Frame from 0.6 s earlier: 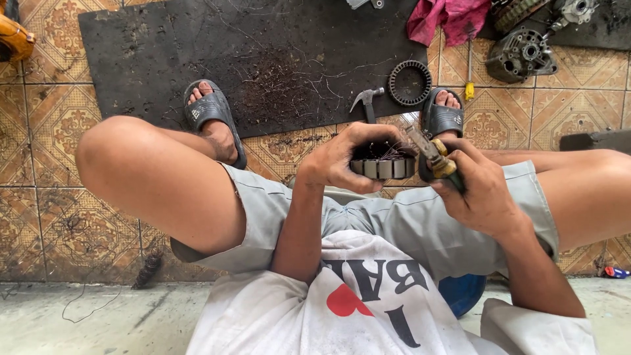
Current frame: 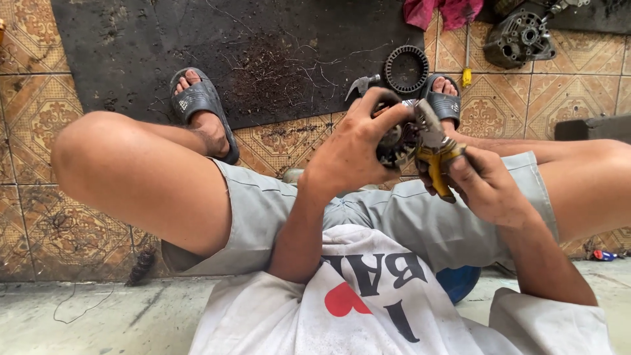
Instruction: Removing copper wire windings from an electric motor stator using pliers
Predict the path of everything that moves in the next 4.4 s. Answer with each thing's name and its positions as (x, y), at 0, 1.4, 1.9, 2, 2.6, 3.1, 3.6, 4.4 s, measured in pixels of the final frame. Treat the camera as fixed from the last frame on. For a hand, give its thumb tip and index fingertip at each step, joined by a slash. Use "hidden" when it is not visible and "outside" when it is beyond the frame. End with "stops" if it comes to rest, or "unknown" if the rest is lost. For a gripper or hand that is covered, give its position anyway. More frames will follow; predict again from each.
round stator with copper windings: (396, 138) (367, 90) (365, 84) (367, 83) (380, 87) (378, 93) (369, 85) (377, 90)
pliers with yellow-green handles: (436, 150) (448, 129) (426, 117) (426, 117) (429, 123) (432, 138) (428, 137) (426, 132)
left hand: (405, 170)/(414, 116) (371, 84)/(355, 67) (371, 86)/(349, 65) (376, 88)/(354, 66) (388, 92)/(367, 68) (360, 86)/(357, 64) (356, 88)/(341, 62) (398, 100)/(362, 63)
right hand: (456, 162)/(431, 173) (446, 145)/(456, 152) (420, 135)/(432, 112) (420, 134)/(431, 111) (421, 142)/(435, 135) (436, 155)/(448, 167) (422, 156)/(429, 137) (417, 149)/(431, 138)

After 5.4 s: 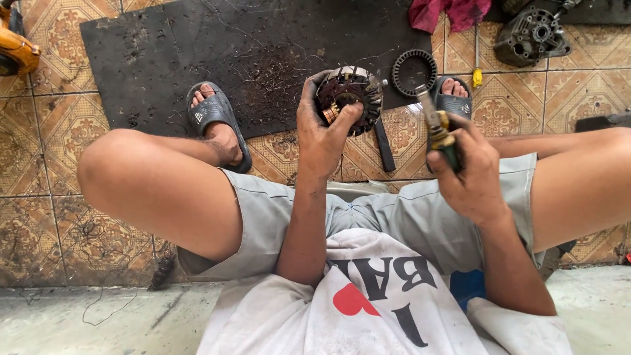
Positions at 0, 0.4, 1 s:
round stator with copper windings: (349, 100) (362, 104) (333, 111)
pliers with yellow-green handles: (439, 131) (426, 137) (552, 128)
left hand: (366, 106)/(338, 70) (378, 110)/(345, 74) (328, 129)/(336, 83)
right hand: (429, 152)/(443, 145) (412, 153)/(431, 147) (572, 146)/(512, 138)

